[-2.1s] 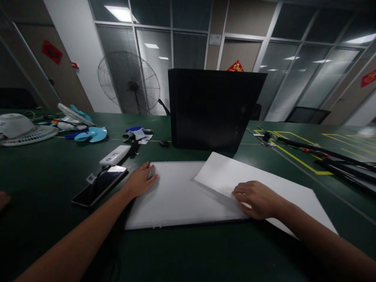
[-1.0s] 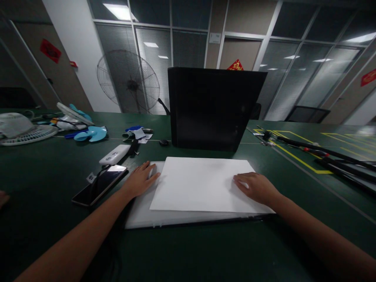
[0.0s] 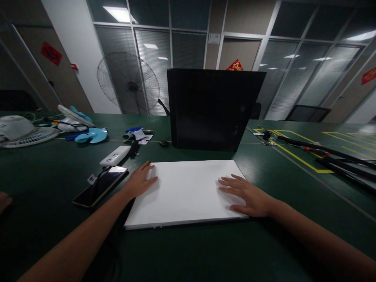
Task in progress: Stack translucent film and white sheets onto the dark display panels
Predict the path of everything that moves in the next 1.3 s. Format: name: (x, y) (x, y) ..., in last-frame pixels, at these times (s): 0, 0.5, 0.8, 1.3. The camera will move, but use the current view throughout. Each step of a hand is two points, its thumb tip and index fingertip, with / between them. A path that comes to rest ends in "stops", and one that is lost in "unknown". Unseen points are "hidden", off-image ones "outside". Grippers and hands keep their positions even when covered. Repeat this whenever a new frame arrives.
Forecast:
dark display panel: (194, 224) (194, 224) (194, 224) (190, 212)
left hand: (156, 177)/(153, 168) (159, 177)/(154, 166) (159, 177)/(154, 166) (150, 164)/(153, 167)
right hand: (233, 212)/(219, 190) (227, 228)/(211, 203) (228, 225)/(217, 222) (244, 221)/(229, 217)

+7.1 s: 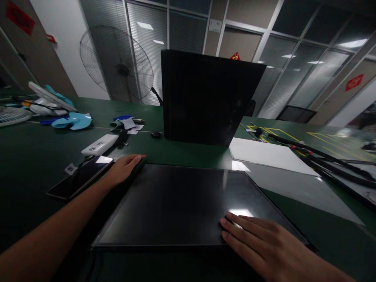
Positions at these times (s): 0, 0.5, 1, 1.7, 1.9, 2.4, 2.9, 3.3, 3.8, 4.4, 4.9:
dark display panel: (194, 202) (180, 184) (185, 214) stops
grey translucent film: (291, 189) (291, 189) (293, 184) (266, 172) (245, 172) (236, 177) (206, 180) (189, 180) (189, 183) (185, 184) (185, 184)
left hand: (142, 156)/(145, 158) (151, 170)/(145, 157) (149, 167)/(142, 157) (145, 168)/(144, 158) (145, 166)/(143, 158) (146, 167)/(147, 157) (148, 168)/(147, 158) (149, 171)/(147, 157) unknown
right hand: (242, 257)/(219, 238) (240, 170)/(244, 160) (248, 172)/(257, 171) (239, 170)/(243, 169) (223, 192)/(220, 173) (236, 175)/(236, 177) (231, 178)/(228, 171) (223, 189)/(217, 178) (240, 172)/(241, 171) (243, 169)/(241, 163) (245, 169)/(252, 164)

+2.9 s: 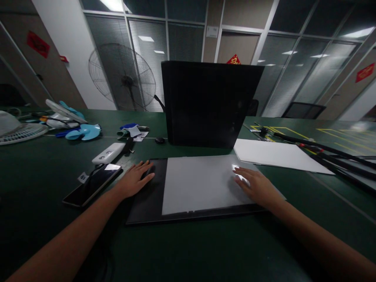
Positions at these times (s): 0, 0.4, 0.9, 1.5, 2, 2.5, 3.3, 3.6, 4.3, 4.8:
grey translucent film: (211, 183) (194, 184) (194, 187) (191, 188) stops
white sheet: (277, 155) (277, 155) (277, 155) (277, 155) (278, 155) (278, 157) (244, 174) (231, 177) (194, 188) (190, 186)
right hand: (236, 180)/(233, 173) (229, 192)/(222, 181) (246, 173)/(247, 173) (249, 170)/(246, 164) (251, 171)/(258, 165) (265, 161)/(268, 164) (257, 169)/(261, 164) unknown

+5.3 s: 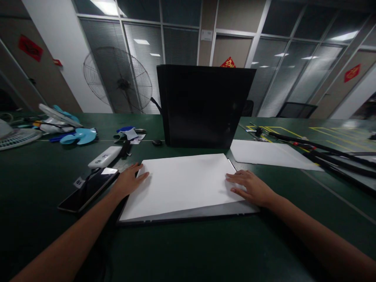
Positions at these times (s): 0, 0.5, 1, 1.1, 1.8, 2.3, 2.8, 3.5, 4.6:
thin translucent white sheet: (271, 154) (271, 154) (271, 154) (271, 154) (273, 157) (278, 159) (279, 159) (272, 156) (216, 176)
right hand: (231, 189)/(225, 180) (232, 191)/(225, 182) (239, 177)/(234, 172) (243, 172)/(240, 164) (247, 171)/(252, 165) (252, 169)/(252, 169) (261, 162)/(262, 163) (261, 164)/(261, 168) (247, 171)/(248, 172)

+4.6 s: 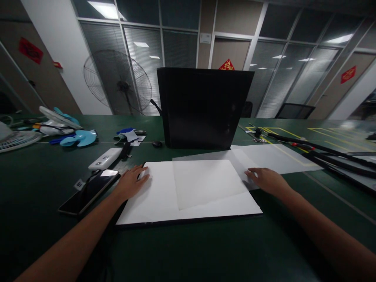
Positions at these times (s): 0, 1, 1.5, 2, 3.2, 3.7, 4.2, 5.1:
thin translucent white sheet: (216, 177) (191, 182) (190, 187) (188, 191) stops
thin translucent white sheet: (275, 158) (275, 158) (275, 158) (274, 158) (243, 165) (235, 167) (204, 168) (191, 171)
right hand: (247, 172)/(248, 173) (235, 192)/(228, 189) (238, 196)/(232, 196) (253, 173)/(259, 163) (233, 186)/(231, 182) (256, 168)/(259, 169) (239, 177)/(238, 174) (235, 190)/(227, 176)

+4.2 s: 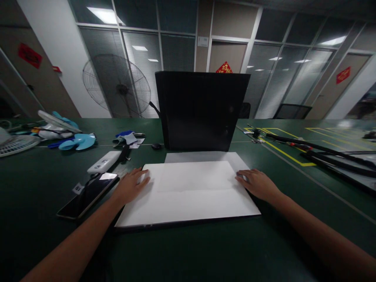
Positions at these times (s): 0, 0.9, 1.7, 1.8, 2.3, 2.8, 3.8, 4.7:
thin translucent white sheet: (203, 170) (189, 173) (187, 185) (187, 187) (188, 188) (187, 188) (187, 191) (187, 188)
right hand: (237, 178)/(236, 175) (234, 190)/(226, 177) (236, 191)/(228, 183) (236, 191)/(229, 186) (238, 192)/(233, 190) (236, 198)/(226, 184) (236, 227)/(217, 198) (236, 219)/(229, 217)

